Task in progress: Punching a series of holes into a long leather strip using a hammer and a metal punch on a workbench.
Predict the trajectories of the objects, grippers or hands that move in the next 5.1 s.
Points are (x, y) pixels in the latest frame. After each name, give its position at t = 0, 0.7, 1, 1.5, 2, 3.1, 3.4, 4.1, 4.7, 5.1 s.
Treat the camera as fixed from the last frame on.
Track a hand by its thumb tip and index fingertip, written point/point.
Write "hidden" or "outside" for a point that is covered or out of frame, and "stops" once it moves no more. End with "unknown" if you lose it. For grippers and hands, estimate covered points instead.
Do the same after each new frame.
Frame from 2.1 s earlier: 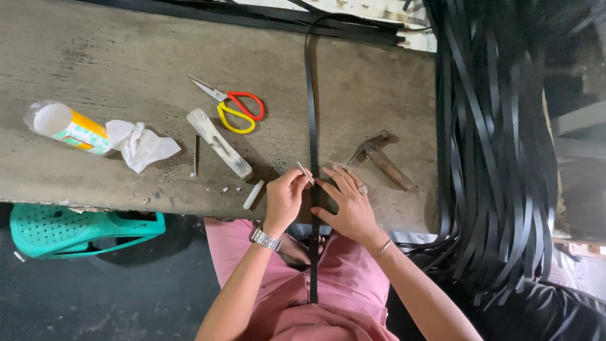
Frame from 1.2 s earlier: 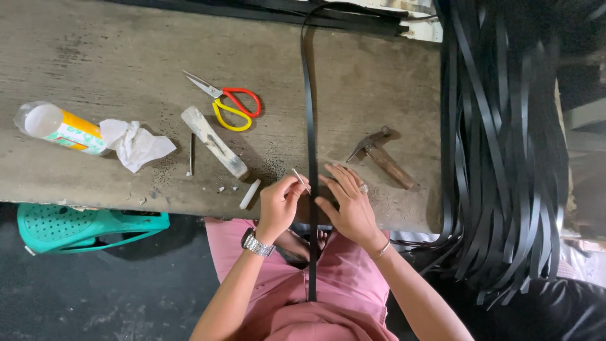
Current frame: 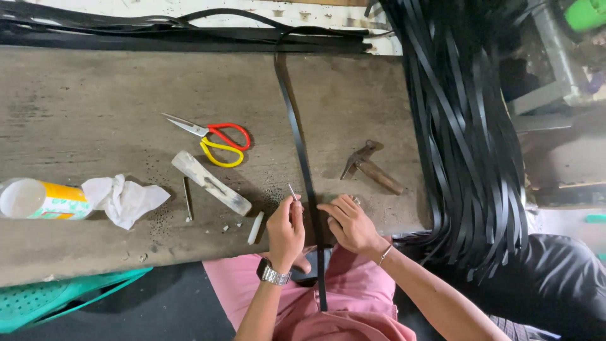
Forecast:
thin metal punch: (294, 196) (292, 194) (293, 194) (297, 193) (293, 200) (298, 196) (295, 196) (298, 196) (306, 199) (309, 199)
long black leather strip: (299, 144) (301, 148) (297, 143) (298, 140) (299, 148) (299, 151) (299, 150) (299, 150) (308, 151) (309, 152)
left hand: (297, 203)/(300, 197) (294, 203)/(295, 197) (296, 202)/(297, 197) (301, 202)/(300, 196) (293, 204)/(296, 196) (299, 200)/(300, 196) (299, 198)/(300, 195) (300, 200)/(302, 196) (307, 204)/(309, 200) (312, 204)/(314, 200)
right hand: (329, 217)/(321, 209) (310, 228)/(311, 206) (310, 227)/(313, 214) (313, 229)/(326, 216) (317, 230)/(317, 203) (316, 227)/(314, 194) (316, 222)/(315, 196) (316, 226)/(318, 202) (314, 240)/(317, 199) (315, 243)/(321, 193)

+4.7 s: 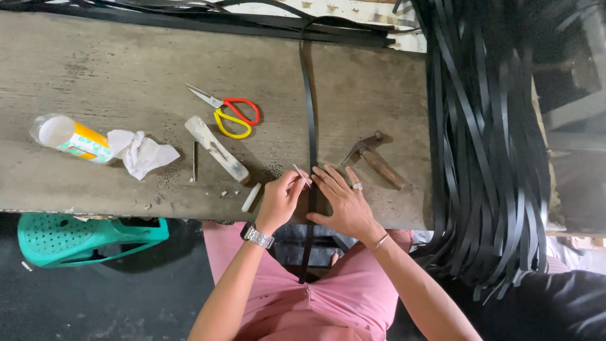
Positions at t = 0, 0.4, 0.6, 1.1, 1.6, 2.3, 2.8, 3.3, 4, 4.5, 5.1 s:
wooden-handled hammer: (375, 160) (375, 160) (375, 160) (375, 160) (375, 162) (339, 186) (363, 164) (370, 162) stops
thin metal punch: (302, 175) (305, 176) (306, 175) (308, 176) (312, 180) (315, 185) (316, 186) (314, 181) (310, 175) (312, 177) (313, 183)
left hand: (302, 180)/(305, 177) (307, 181)/(310, 178) (306, 180)/(310, 178) (309, 182)/(311, 180) (313, 183)/(315, 183) (313, 190)/(315, 189) (315, 187)/(318, 186) (314, 183)/(317, 185) (311, 180)/(315, 181) (314, 181)/(316, 183) (314, 188)/(315, 189)
right hand: (305, 218)/(313, 178) (306, 220)/(317, 171) (306, 221)/(322, 167) (308, 221)/(322, 166) (363, 174)/(380, 155) (344, 203)/(349, 193) (358, 177)/(367, 168) (308, 203)/(318, 184) (309, 216)/(320, 188) (309, 217)/(319, 187) (369, 174)/(381, 166)

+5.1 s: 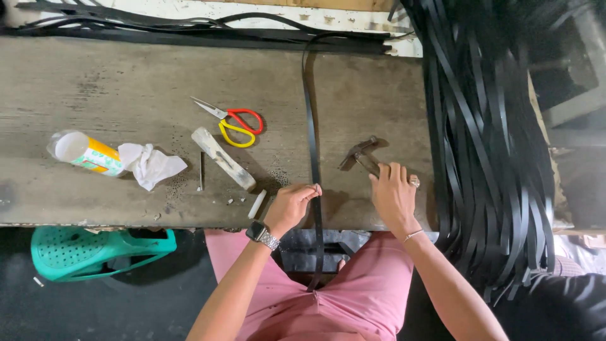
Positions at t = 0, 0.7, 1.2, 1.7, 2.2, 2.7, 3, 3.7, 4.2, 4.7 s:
wooden-handled hammer: (369, 164) (358, 188) (378, 164) (381, 158) (381, 158) (381, 158) (381, 158) (340, 178) (347, 174) (379, 163)
thin metal punch: (316, 188) (320, 190) (320, 190) (301, 171) (310, 175) (313, 176) (315, 179) stops
left hand: (317, 193)/(318, 194) (317, 193)/(320, 195) (317, 192)/(319, 194) (302, 173)/(308, 176) (311, 176)/(315, 180) (317, 179)/(318, 181) (317, 182)/(318, 185) stops
right hand: (371, 178)/(382, 169) (362, 210)/(365, 204) (379, 178)/(389, 166) (316, 206)/(320, 185) (316, 210)/(320, 187) (316, 212)/(321, 187) (345, 182)/(351, 165) (340, 193)/(348, 186) (347, 192)/(353, 185) (310, 207)/(320, 186)

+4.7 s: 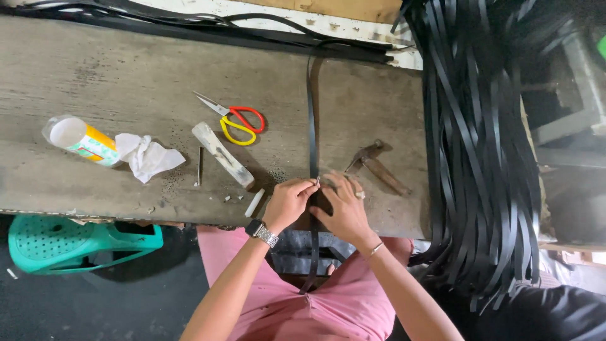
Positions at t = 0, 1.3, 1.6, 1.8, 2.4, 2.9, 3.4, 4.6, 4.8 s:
thin metal punch: (317, 182) (298, 235) (314, 236) (296, 209) (342, 201) stops
long black leather strip: (312, 135) (315, 152) (316, 148) (331, 144) (334, 146) (337, 153) (324, 167) (318, 169) (325, 159)
left hand: (317, 185)/(318, 187) (299, 241)/(306, 248) (314, 252)/(313, 265) (301, 221)/(299, 228) (336, 190)/(345, 183) (340, 170)/(349, 161) (332, 176)/(334, 176) (317, 192)/(323, 192) (320, 186)/(324, 189)
right hand: (309, 208)/(320, 188) (319, 275)/(325, 285) (322, 230)/(312, 222) (330, 232)/(325, 208) (344, 233)/(331, 228) (373, 245)/(359, 242) (412, 306)/(411, 317) (315, 141)/(311, 138) (322, 102)/(320, 83)

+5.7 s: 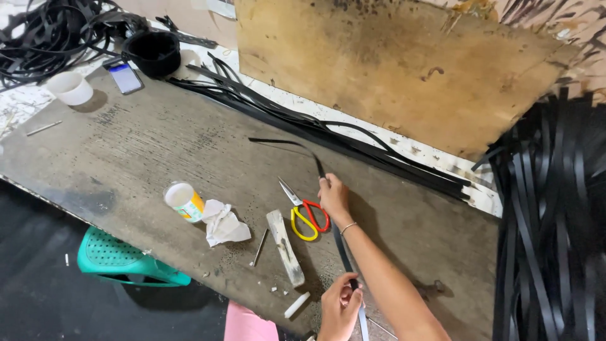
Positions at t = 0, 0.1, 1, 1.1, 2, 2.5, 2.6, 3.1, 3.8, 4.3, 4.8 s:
long black leather strip: (341, 246) (342, 249) (327, 197) (322, 177) (267, 141) (291, 143) (294, 142) (301, 144) (337, 145) stops
left hand: (357, 289)/(360, 279) (353, 286)/(359, 280) (341, 217)/(330, 202) (350, 232)/(333, 213) (374, 206)/(373, 180) (379, 195)/(377, 172) (383, 197)/(382, 174) (383, 186)/(376, 165) outside outside outside
right hand: (323, 179)/(320, 186) (320, 178)/(319, 189) (380, 293)/(374, 286) (379, 251)/(375, 244) (379, 188)/(378, 177) (431, 194)/(427, 189) (432, 189)/(435, 190) (439, 183)/(441, 185) outside outside outside

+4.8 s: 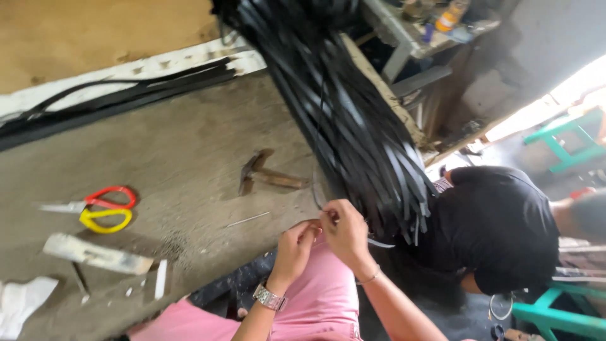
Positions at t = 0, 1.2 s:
long black leather strip: (319, 142) (185, 199)
left hand: (313, 228)/(325, 227) (232, 270)/(245, 274)
right hand: (325, 216)/(325, 212) (171, 190)/(164, 173)

